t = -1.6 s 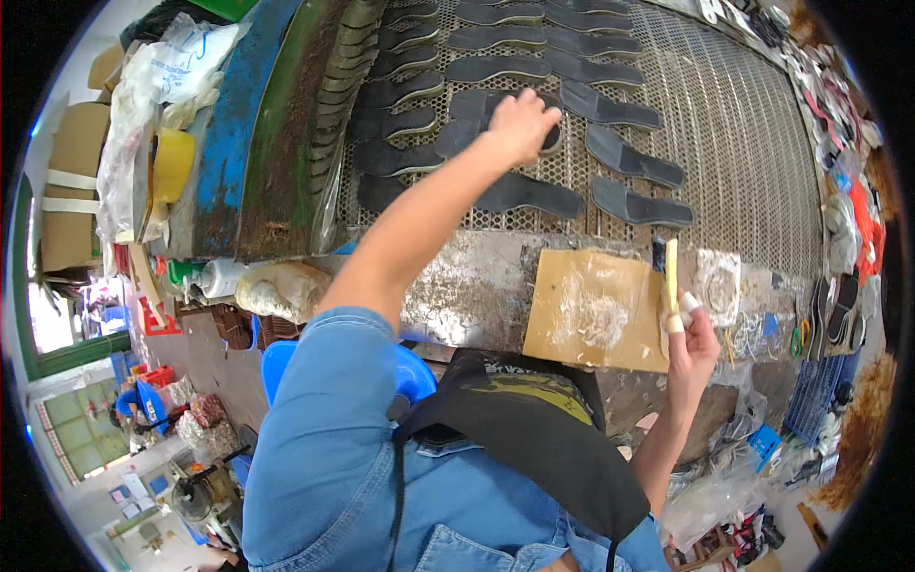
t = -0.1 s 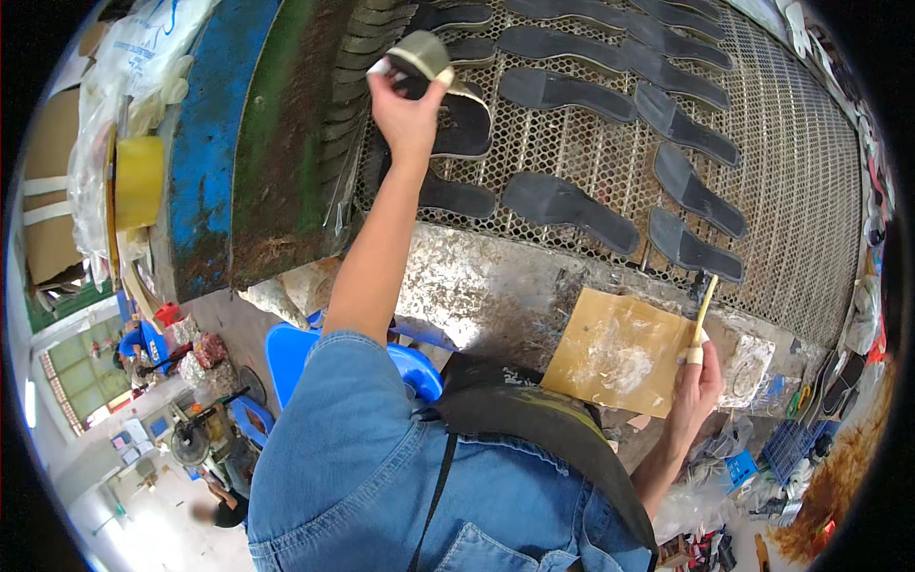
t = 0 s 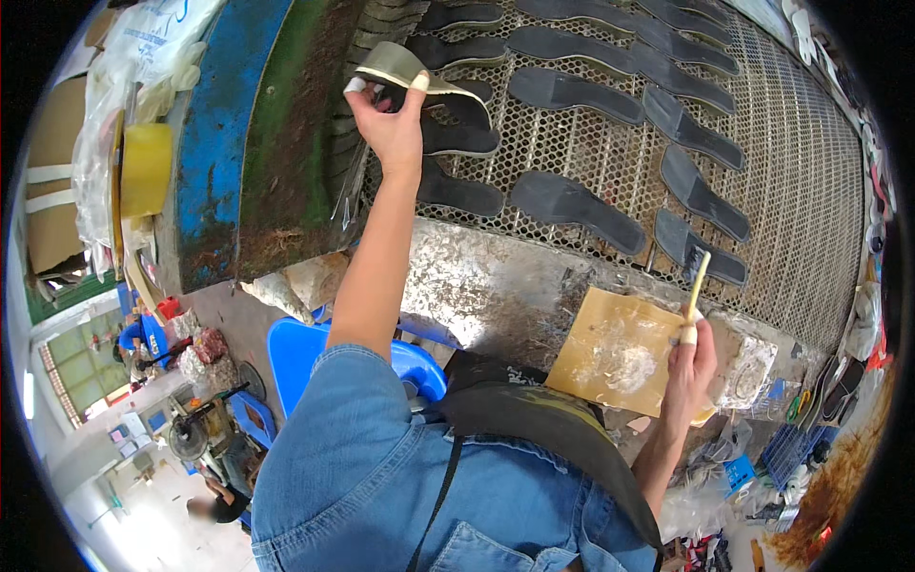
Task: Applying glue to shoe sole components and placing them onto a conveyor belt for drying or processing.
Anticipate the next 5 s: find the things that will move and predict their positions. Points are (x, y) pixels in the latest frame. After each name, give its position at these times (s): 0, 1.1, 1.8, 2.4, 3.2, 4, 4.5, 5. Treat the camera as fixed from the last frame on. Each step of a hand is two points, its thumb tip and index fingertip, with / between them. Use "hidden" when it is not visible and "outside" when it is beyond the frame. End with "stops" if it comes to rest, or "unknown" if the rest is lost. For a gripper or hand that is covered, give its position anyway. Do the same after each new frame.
wooden glue brush: (696, 289) (696, 298) (724, 324) (728, 408) (635, 460) (645, 460) (732, 358) (736, 320)
black and olive wedge sole: (422, 83) (579, 141) (585, 152) stops
black and olive wedge sole: (575, 93) (575, 93) (594, 84) (574, 281) (613, 437) (586, 442) (557, 402) (636, 94)
left hand: (425, 77)/(373, 71) (614, 175)/(637, 140) (594, 133)/(591, 47) (532, 384)/(409, 272) (571, 492)/(493, 486) (552, 483)/(509, 466) (521, 454)/(476, 385) (606, 112)/(650, 66)
right hand: (687, 332)/(685, 309) (687, 337)/(688, 319) (705, 366)/(717, 340) (691, 448)/(721, 423) (642, 496)/(669, 487) (664, 488)/(686, 477) (706, 406)/(731, 384) (710, 357)/(716, 337)

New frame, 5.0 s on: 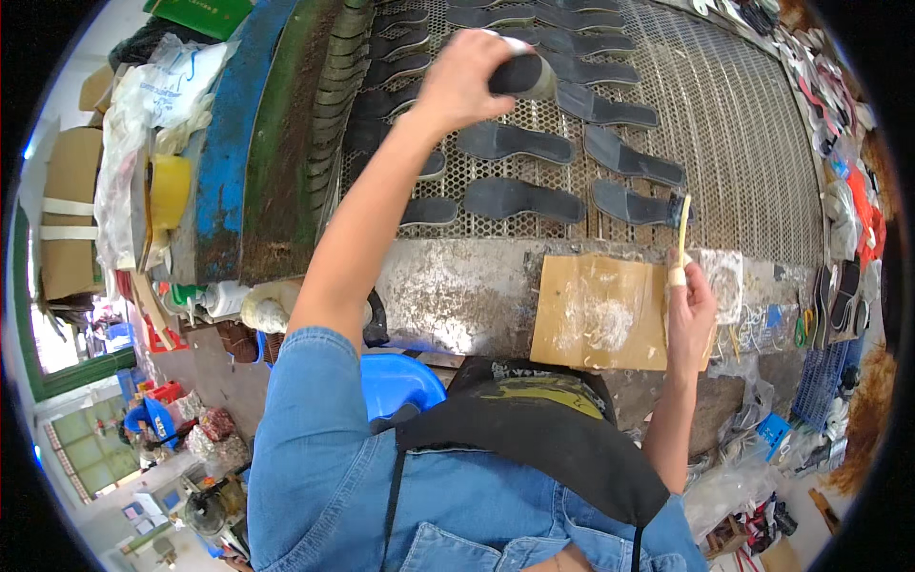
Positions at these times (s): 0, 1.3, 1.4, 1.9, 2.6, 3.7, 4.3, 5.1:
wooden glue brush: (682, 233) (637, 231) (645, 230) (638, 228) (679, 237) (696, 359) (640, 358) (697, 369)
black and olive wedge sole: (518, 74) (490, 104) (500, 106) stops
black and olive wedge sole: (495, 71) (495, 71) (495, 71) (489, 71) (516, 134) (602, 344) (590, 374) (560, 283)
left hand: (505, 98)/(524, 53) (526, 117)/(536, 93) (549, 145)/(551, 134) (520, 77)/(529, 54) (495, 202)/(410, 124) (571, 422)/(493, 361) (561, 430)/(514, 382) (509, 347)/(458, 274)
right hand: (670, 274)/(671, 257) (631, 264)/(632, 252) (639, 259)/(637, 249) (634, 254)/(633, 244) (664, 294)/(688, 248) (676, 405)/(701, 379) (678, 404)/(698, 377) (691, 395)/(702, 383)

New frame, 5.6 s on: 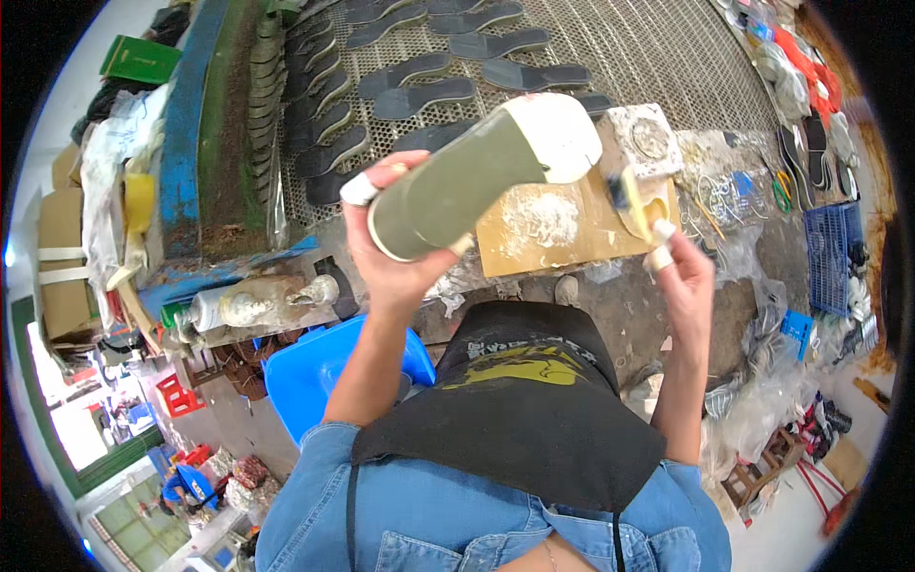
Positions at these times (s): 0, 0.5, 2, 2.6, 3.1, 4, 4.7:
wooden glue brush: (636, 209) (553, 135) (509, 85) (542, 105) (548, 131) (544, 135) (478, 44)
black and olive wedge sole: (482, 174) (476, 215) (424, 171) (388, 35) (377, 45) stops
left hand: (468, 246)/(388, 169) (477, 287)/(393, 207) (428, 229)/(352, 174) (382, 58)/(374, 18) (407, 46)/(416, 23) (402, 21)/(407, 4) (364, 71)/(303, 49)
right hand: (647, 254)/(647, 225) (587, 195)/(591, 160) (560, 128)/(547, 88) (574, 135)/(569, 112) (563, 149)/(563, 137) (554, 150)/(558, 140) (503, 79)/(498, 42)

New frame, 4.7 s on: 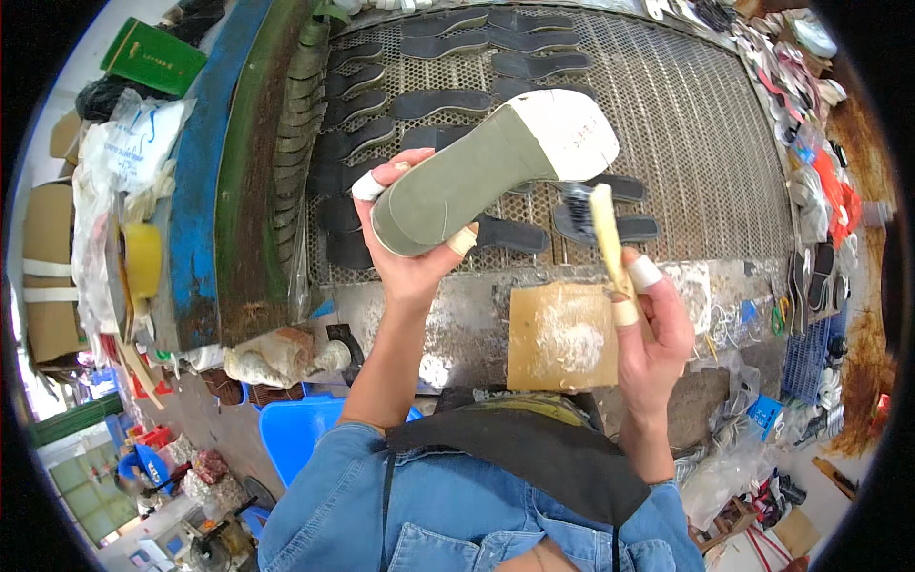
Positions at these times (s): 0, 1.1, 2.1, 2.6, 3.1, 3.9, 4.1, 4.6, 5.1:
wooden glue brush: (608, 240) (640, 343) (676, 377) (662, 384) (657, 400) (687, 328) (693, 298) (639, 206) (555, 160)
black and olive wedge sole: (490, 169) (564, 349) (540, 330) (568, 384) (571, 413) (552, 381) (521, 337) (484, 151) (471, 196)
left hand: (477, 234)/(397, 162) (552, 423)/(503, 362) (503, 394)/(451, 327) (546, 442)/(522, 394) (564, 475)/(555, 447) (529, 453)/(496, 398) (503, 406)/(469, 334) (463, 192)/(443, 112) (447, 242)/(420, 148)
right hand: (619, 295)/(631, 254) (653, 397)/(668, 365) (676, 401)/(684, 388) (656, 419)/(659, 400) (656, 438)/(674, 418) (690, 366)/(708, 343) (688, 350)/(703, 326) (644, 251)/(648, 226) (593, 196)/(592, 162)

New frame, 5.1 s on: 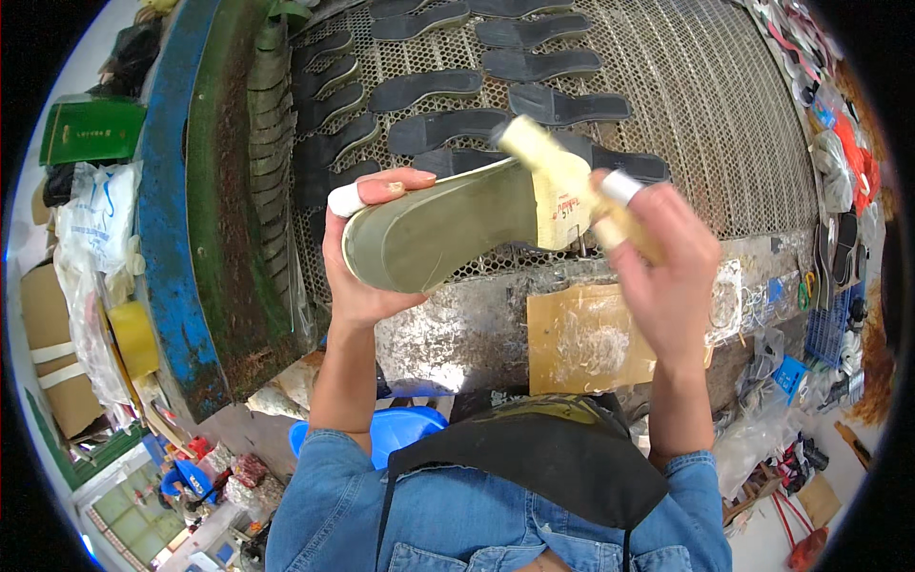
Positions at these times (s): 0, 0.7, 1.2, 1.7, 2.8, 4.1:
wooden glue brush: (565, 174) (623, 206) (615, 209) (611, 206) (623, 218) (744, 388)
black and olive wedge sole: (465, 222) (407, 50) (410, 53) stops
black and olive wedge sole: (420, 23) (420, 23) (420, 23) (420, 23) outside (588, 413)
left hand: (439, 301)/(386, 190) (453, 55)/(462, 20) (453, 57)/(463, 30) (448, 57)/(456, 28) (333, 2)/outside (561, 485)/(475, 470)
right hand: (615, 218)/(613, 176) (640, 245)/(638, 220) (630, 243)/(631, 223) (625, 239)/(626, 220) (634, 254)/(637, 231) (719, 433)/(749, 414)

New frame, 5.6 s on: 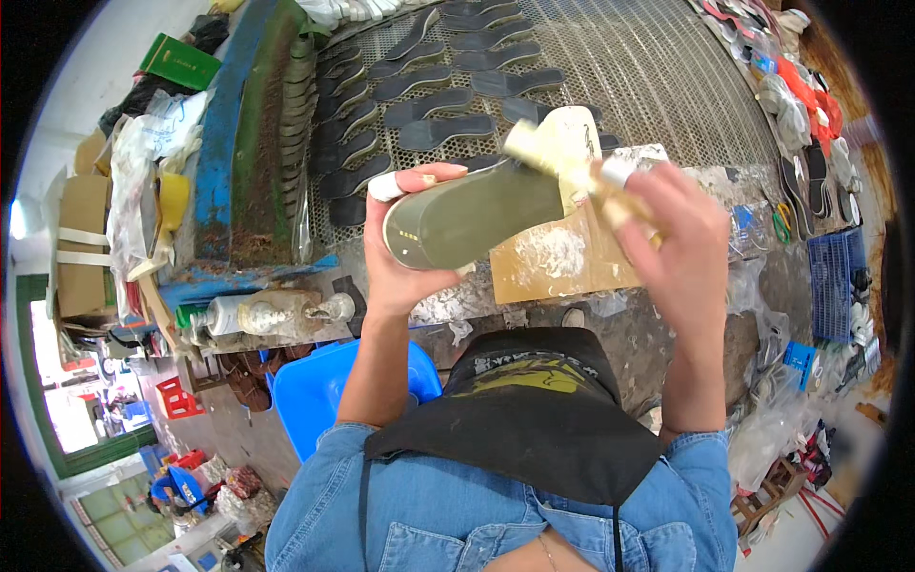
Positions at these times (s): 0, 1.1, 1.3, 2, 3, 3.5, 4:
wooden glue brush: (572, 172) (664, 267) (664, 267) hidden hidden hidden hidden
black and olive wedge sole: (490, 200) (368, 140) (327, 77) (365, 76) (342, 17) (387, 21) (391, 26)
left hand: (474, 276)/(421, 179) (366, 164)/(355, 112) (329, 97)/(325, 57) (373, 77)/(376, 58) (357, 21)/(356, 2) (412, 20)/(417, 2) (377, 31)/(382, 18)
right hand: (636, 216)/(619, 164) (714, 153)/(721, 130) (576, 29)/(566, 1) (435, 17)/(422, 18) (445, 15)/(423, 4) (436, 19)/(420, 13) (446, 18)/(426, 8)

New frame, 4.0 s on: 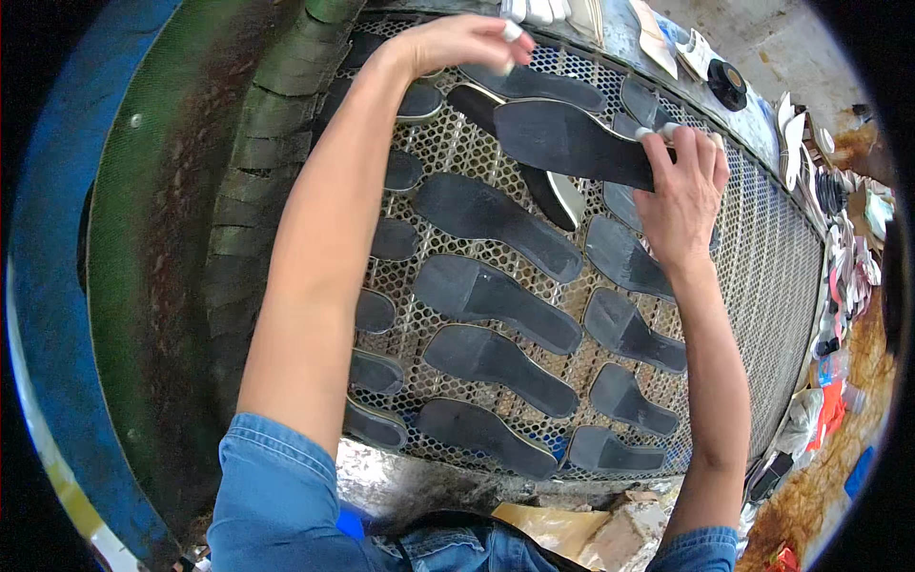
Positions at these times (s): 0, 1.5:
black and olive wedge sole: (540, 183) (504, 134)
black and olive wedge sole: (579, 143) (738, 282)
left hand: (507, 79)/(530, 47) (463, 101)/(436, 55)
right hand: (653, 186)/(645, 139) (531, 188)/(564, 153)

